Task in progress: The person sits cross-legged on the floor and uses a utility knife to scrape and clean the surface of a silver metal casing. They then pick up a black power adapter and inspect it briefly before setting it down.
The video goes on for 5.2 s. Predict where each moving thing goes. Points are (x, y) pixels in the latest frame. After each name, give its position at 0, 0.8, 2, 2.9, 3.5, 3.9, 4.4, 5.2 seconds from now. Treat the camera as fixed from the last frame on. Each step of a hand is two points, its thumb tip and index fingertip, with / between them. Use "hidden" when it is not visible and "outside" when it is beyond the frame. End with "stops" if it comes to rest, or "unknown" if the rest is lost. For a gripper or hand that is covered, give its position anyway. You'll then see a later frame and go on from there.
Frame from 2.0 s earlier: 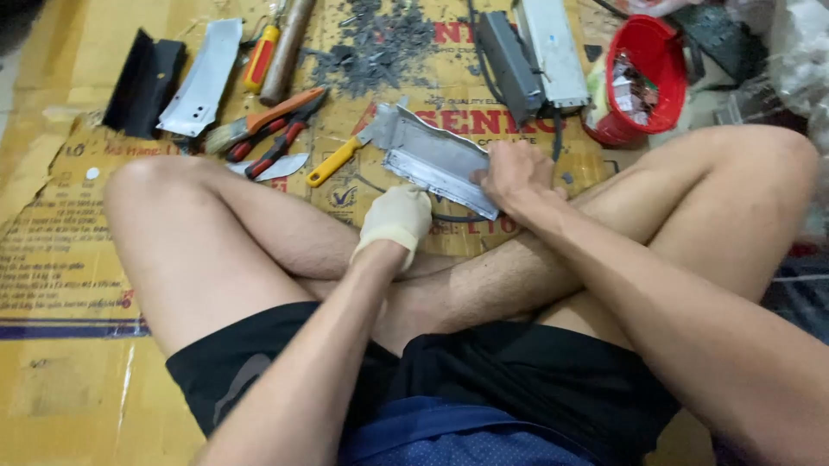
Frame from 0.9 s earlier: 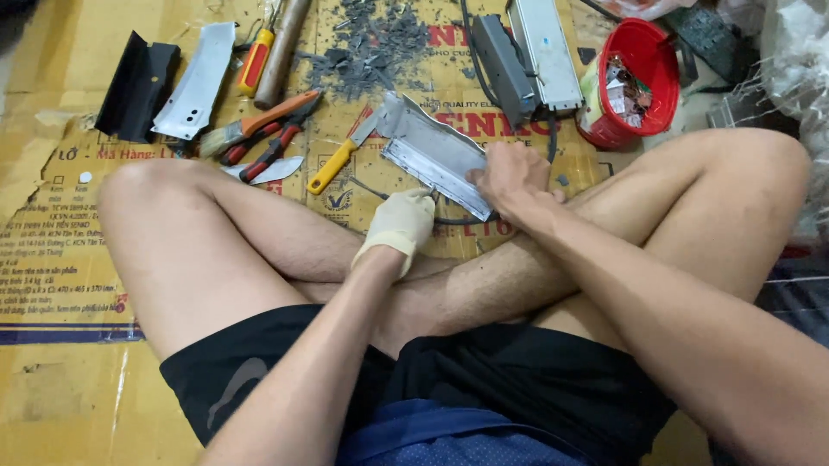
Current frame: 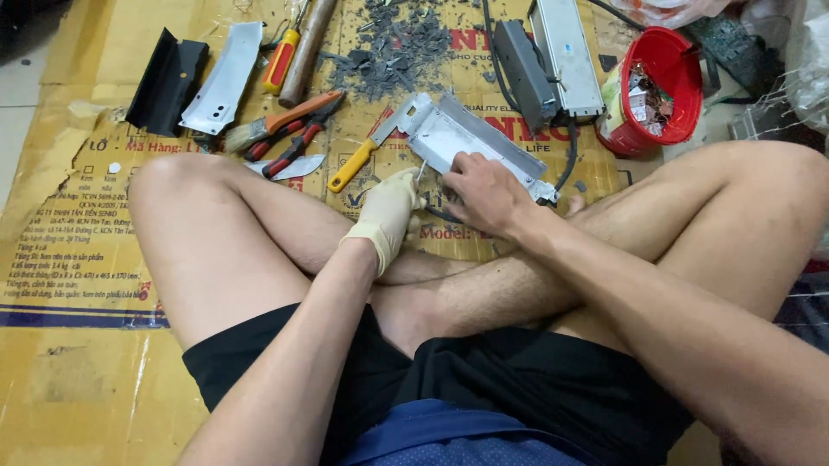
silver metal casing: (474, 149) (479, 151) (468, 151) (459, 156) stops
thin metal screwdriver: (420, 173) (434, 182) (442, 190) (450, 200) (450, 199) (448, 200) hidden hidden
left hand: (412, 180)/(415, 171) (424, 191)/(432, 194) (441, 206)/(440, 209) (448, 204)/(452, 208) (446, 204)/(451, 202) (442, 202)/(448, 204) (439, 213)/(443, 214) (442, 237)/(445, 224)
right hand: (448, 200)/(452, 188) (458, 194)/(464, 197) (466, 194)/(502, 139) (470, 202)/(486, 138) (471, 201)/(487, 139) (469, 202)/(484, 139) (476, 202)/(491, 140) (476, 203)/(485, 139)

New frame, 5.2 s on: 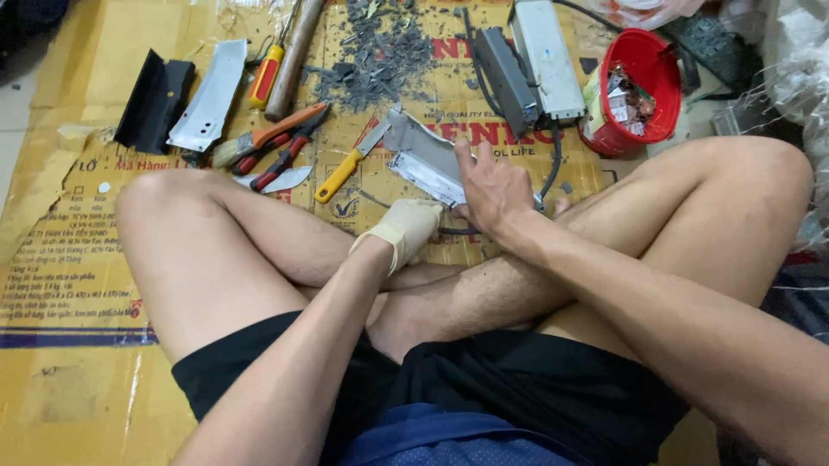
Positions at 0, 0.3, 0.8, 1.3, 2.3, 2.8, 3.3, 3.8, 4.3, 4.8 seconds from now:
thin metal screwdriver: hidden hidden hidden hidden hidden hidden (438, 198) (445, 199) (423, 188) (424, 195)
left hand: (430, 242)/(433, 229) (419, 214)/(420, 215) (408, 172)/(407, 182) (424, 191)/(428, 187) (418, 178)/(428, 186) (429, 203)/(432, 204) (434, 208)/(436, 214) (437, 207)/(444, 212) (418, 204)/(421, 200) (416, 206)/(420, 212)
right hand: (462, 207)/(467, 144) (465, 206)/(466, 145) (518, 180)/(504, 172) (505, 175)/(487, 171) stops

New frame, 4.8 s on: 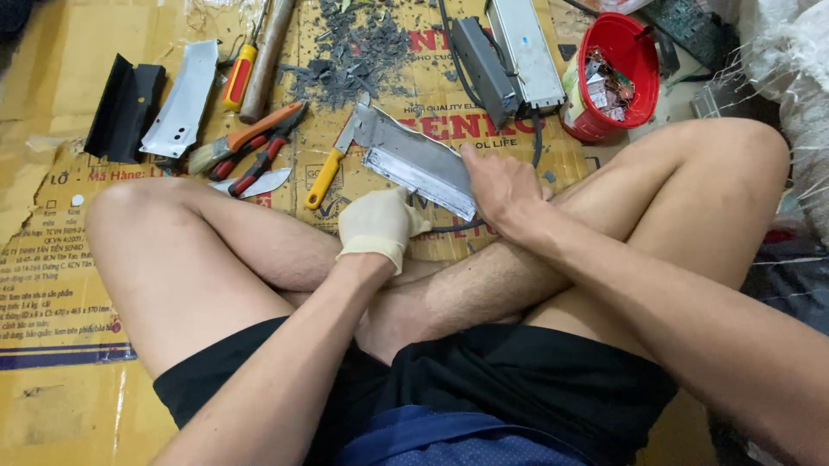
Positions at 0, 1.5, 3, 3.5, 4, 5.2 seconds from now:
silver metal casing: (417, 159) (417, 154) (430, 152) (438, 164) stops
thin metal screwdriver: (411, 194) hidden (375, 176) (389, 190) hidden hidden
left hand: (403, 206)/(407, 211) (446, 217)/(446, 227) (382, 194)/(374, 176) (395, 209)/(389, 192) (383, 193)/(389, 194) (385, 196)/(383, 202)
right hand: (490, 173)/(473, 164) (488, 173)/(472, 167) (435, 192)/(448, 117) (451, 199)/(450, 140) (458, 185)/(443, 144) (451, 173)/(432, 143)

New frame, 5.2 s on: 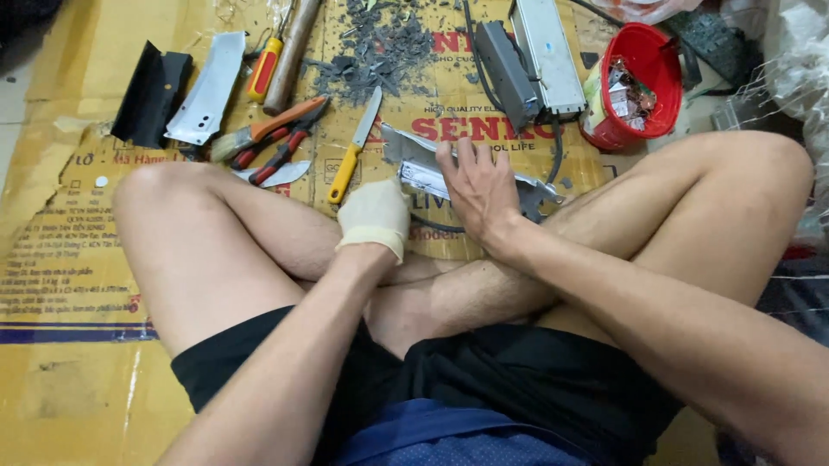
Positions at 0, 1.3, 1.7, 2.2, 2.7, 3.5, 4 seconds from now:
left hand: (401, 195)/(397, 201) (411, 216)/(421, 211) (410, 215)/(418, 201) (436, 225)/(440, 215) (422, 217)/(426, 202) (427, 211)/(426, 200) (424, 200)/(425, 197)
right hand: (467, 174)/(449, 143) (468, 201)/(467, 142) stops

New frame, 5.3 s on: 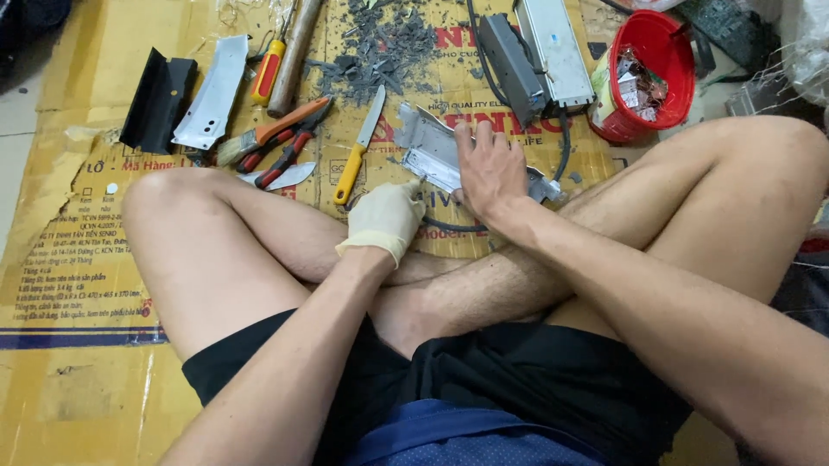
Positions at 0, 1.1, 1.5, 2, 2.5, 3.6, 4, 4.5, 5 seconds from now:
thin metal screwdriver: (421, 183) (399, 177) (406, 178) hidden hidden hidden hidden hidden hidden
left hand: (422, 204)/(427, 189) (405, 190)/(411, 183) (403, 194)/(411, 187) (395, 199)/(395, 199) (406, 199)/(406, 186) (406, 190)/(403, 201) (402, 194)/(403, 191) (408, 193)/(403, 184) (398, 186)/(399, 178)
right hand: (459, 191)/(467, 128) (460, 193)/(467, 131) (459, 193)/(466, 130) (459, 196)/(465, 132) (474, 192)/(462, 145) (472, 184)/(459, 144) (468, 195)/(461, 140) (466, 199)/(466, 139) (459, 198)/(459, 141)

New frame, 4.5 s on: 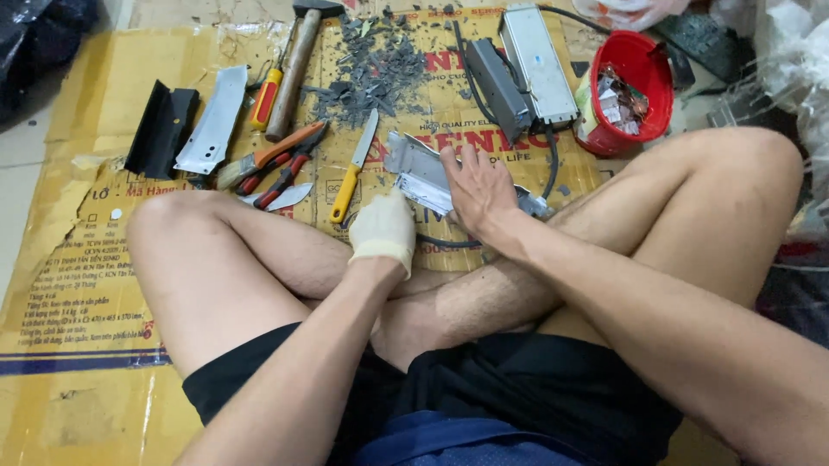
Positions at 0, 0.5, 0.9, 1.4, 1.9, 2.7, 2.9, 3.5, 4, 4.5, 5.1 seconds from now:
left hand: (400, 208)/(395, 200) (389, 202)/(390, 194) (390, 204)/(390, 191) (398, 205)/(400, 202) (398, 214)/(392, 223) (395, 206)/(394, 213) (399, 210)/(400, 214) (390, 180)/(391, 192) (391, 194)/(395, 201) (392, 196)/(390, 203) (399, 201)/(411, 199)
right hand: (457, 212)/(454, 154) (450, 212)/(447, 156) (449, 209)/(447, 151) (452, 214)/(449, 154) (453, 214)/(444, 161) (461, 202)/(439, 164) (460, 194)/(438, 161) (449, 208)/(444, 152) (444, 214)/(444, 150) (446, 213)/(449, 152) (450, 210)/(452, 152)

